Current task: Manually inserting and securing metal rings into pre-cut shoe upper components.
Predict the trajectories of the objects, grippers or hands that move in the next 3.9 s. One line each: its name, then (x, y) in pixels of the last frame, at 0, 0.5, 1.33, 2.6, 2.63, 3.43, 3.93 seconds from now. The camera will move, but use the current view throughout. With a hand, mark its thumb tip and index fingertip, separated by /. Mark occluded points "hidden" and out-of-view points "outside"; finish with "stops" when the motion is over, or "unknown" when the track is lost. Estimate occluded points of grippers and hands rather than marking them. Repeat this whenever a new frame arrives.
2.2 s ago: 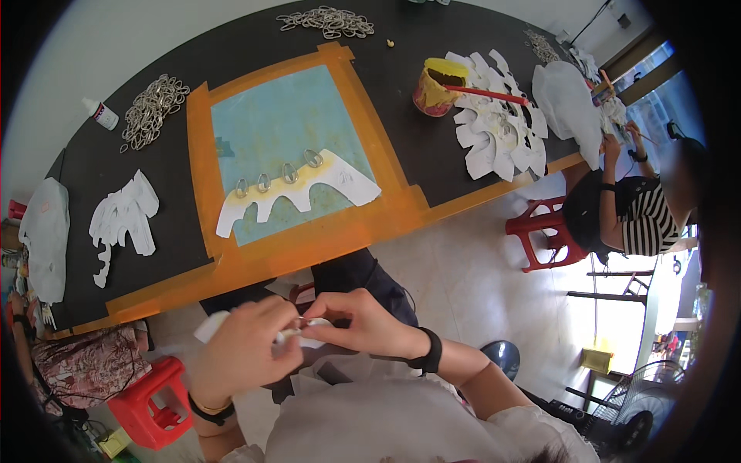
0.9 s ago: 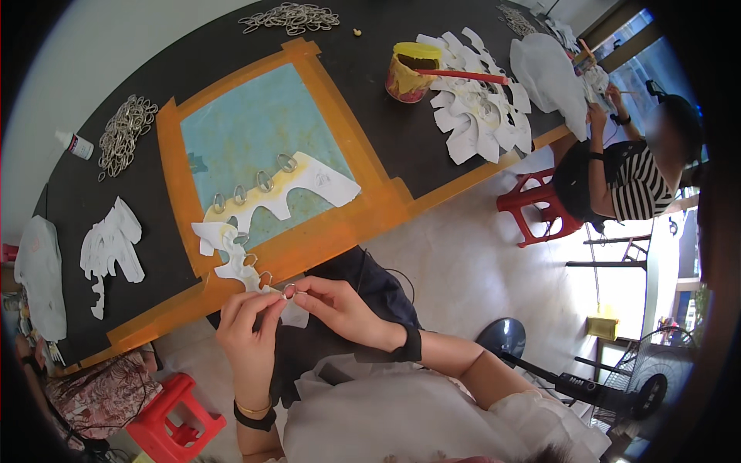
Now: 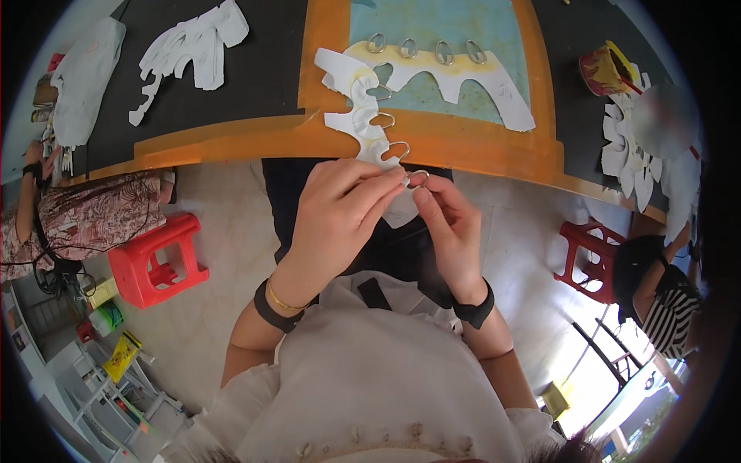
white shoe upper piece with metal rings: (369, 139) (368, 140) (370, 178) (440, 228) (439, 225) (438, 243) (437, 244)
left hand: (394, 195)/(398, 180) (400, 190)/(392, 182) (397, 221)/(402, 222) (414, 223)/(395, 185) (413, 223)/(393, 184) (421, 233)/(422, 204) (422, 230)/(421, 214)
right hand: (420, 196)/(411, 180) (415, 195)/(410, 183) (435, 226)/(428, 215) (432, 234)/(452, 159) (432, 234)/(450, 159) (450, 209)/(443, 228) (452, 206)/(432, 225)

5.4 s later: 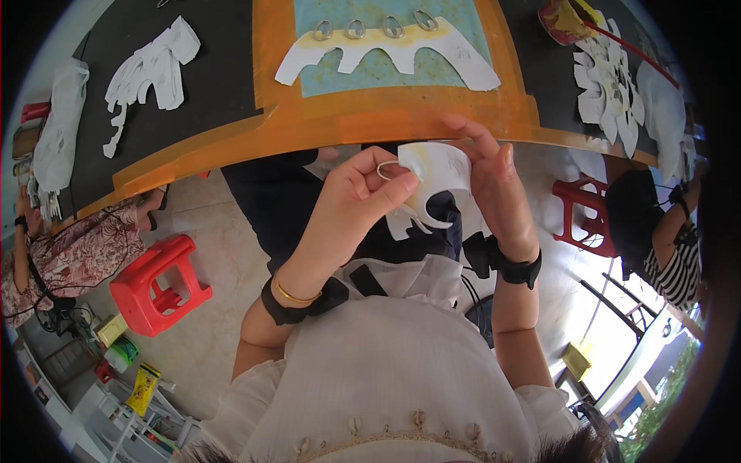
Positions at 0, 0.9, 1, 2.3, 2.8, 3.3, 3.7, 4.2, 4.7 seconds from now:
white shoe upper piece with metal rings: (424, 185) (417, 174) (414, 181) (415, 192) (415, 199) (421, 192) (424, 197) (426, 203) (426, 205)
left hand: (413, 183)/(411, 172) (409, 186)/(404, 152) (408, 187)/(403, 153) (408, 191)/(404, 189) (407, 192)/(404, 192) (413, 192)/(409, 186) (420, 192)/(418, 181) (420, 202)/(414, 189) (421, 215)/(407, 205)
right hand: (507, 148)/(442, 128) (457, 172)/(462, 160) (462, 172)/(471, 162) (423, 184)/(449, 172) (419, 185)/(464, 124) (430, 187)/(473, 129) (436, 182)/(477, 115) (431, 191)/(481, 117) (433, 195)/(483, 117)

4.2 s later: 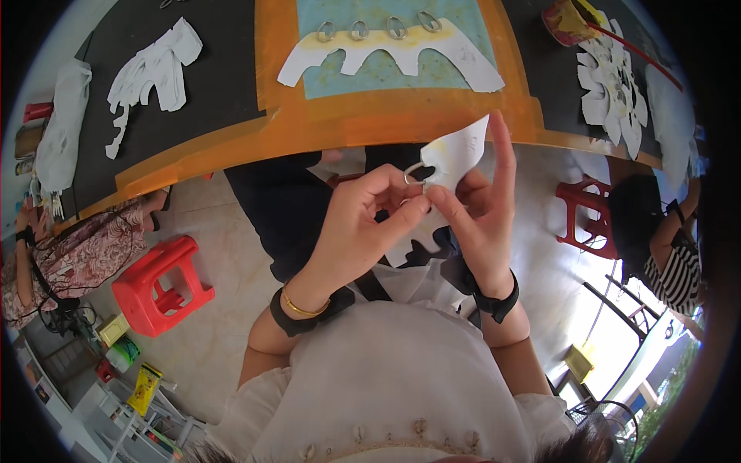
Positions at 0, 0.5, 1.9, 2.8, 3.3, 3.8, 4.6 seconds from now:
white shoe upper piece with metal rings: (431, 206) (430, 208) (431, 213) (421, 189) (418, 188) (421, 198) (420, 197)
left hand: (424, 204)/(419, 192) (425, 218)/(411, 208) (428, 219)/(418, 213) (408, 191)/(406, 171) (408, 189)/(400, 181) (402, 195)/(396, 188) (407, 203)/(395, 199)
right hand: (436, 193)/(486, 119) (438, 198)/(488, 119) (467, 174)/(497, 131) (429, 192)/(504, 138) (427, 199)/(508, 147) (433, 197)/(508, 137) (434, 195)/(503, 137)

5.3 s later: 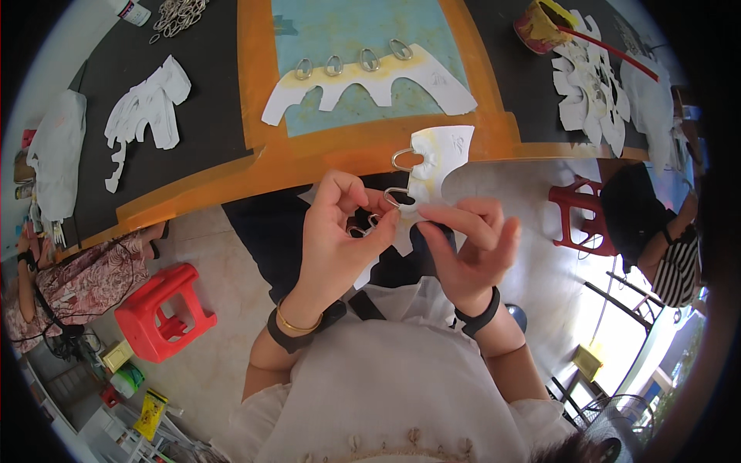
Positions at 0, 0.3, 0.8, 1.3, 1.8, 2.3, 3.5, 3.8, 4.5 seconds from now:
white shoe upper piece with metal rings: (412, 211) (409, 213) (406, 199) (417, 207) (410, 213) (396, 203) (659, 202) hidden hidden
left hand: (394, 219)/(361, 203) (404, 221)/(368, 206) (400, 205)/(356, 187) (401, 208)/(376, 189) (403, 211)/(397, 200) (397, 210)/(397, 195) (371, 237)/(368, 228) (352, 234)/(352, 226) (363, 237)/(361, 230)
right hand: (427, 218)/(505, 187) (417, 224)/(498, 140) (411, 209)/(472, 149) (433, 213)/(483, 146) (414, 222)/(464, 143) (412, 228)/(433, 167) (687, 211)/(681, 186) (641, 101)/(638, 88) (597, 69)/(605, 58)

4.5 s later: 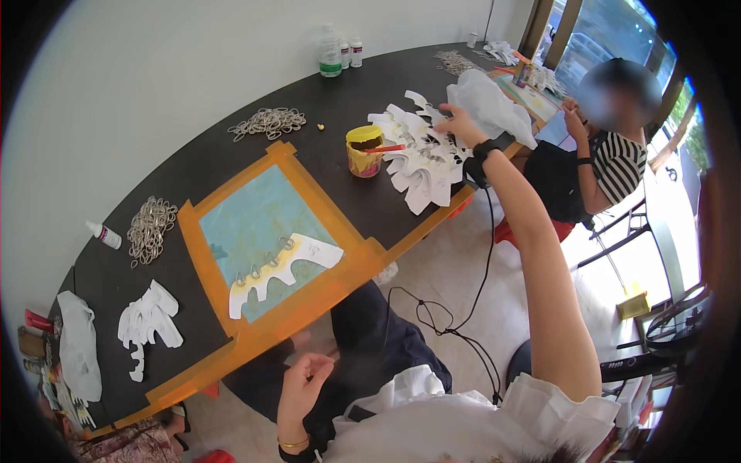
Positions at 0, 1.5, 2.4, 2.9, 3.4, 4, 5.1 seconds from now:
left hand: (328, 366)/(326, 363) (337, 350)/(332, 354) (332, 354)/(334, 354) (321, 346)/(326, 344) (314, 338)/(318, 342) (316, 341)/(323, 338) (332, 345)/(324, 336)
right hand: (432, 128)/(434, 112) (351, 308)/(344, 308) (334, 338)/(334, 344) (329, 348)/(328, 352) (329, 336)/(331, 339) (330, 335)/(335, 335) (335, 336)/(336, 330)

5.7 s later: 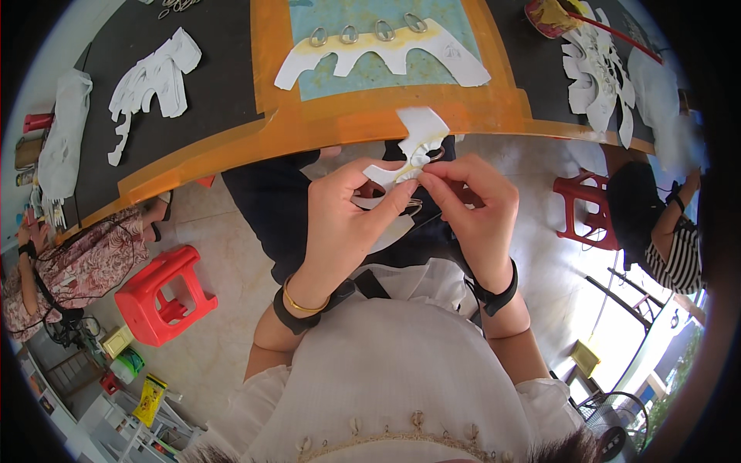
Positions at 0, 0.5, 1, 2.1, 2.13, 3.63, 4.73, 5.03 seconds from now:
white shoe upper piece with metal rings: (399, 188) (401, 187) (404, 195) (409, 191) (408, 190) (411, 178) (421, 183) (420, 182)
left hand: (412, 186)/(405, 166) (411, 187)/(407, 168) (423, 195)/(413, 176) (420, 182)/(418, 173) (420, 181)/(417, 172) (418, 184)/(418, 178) (428, 194)/(420, 186) (427, 193)/(420, 186)
right hand: (428, 180)/(431, 172) (422, 186)/(428, 177) (431, 181)/(440, 175) (433, 182)/(435, 175) (432, 182)/(434, 175) (460, 166)/(457, 172) (444, 193)/(448, 188) (441, 186)/(451, 189)

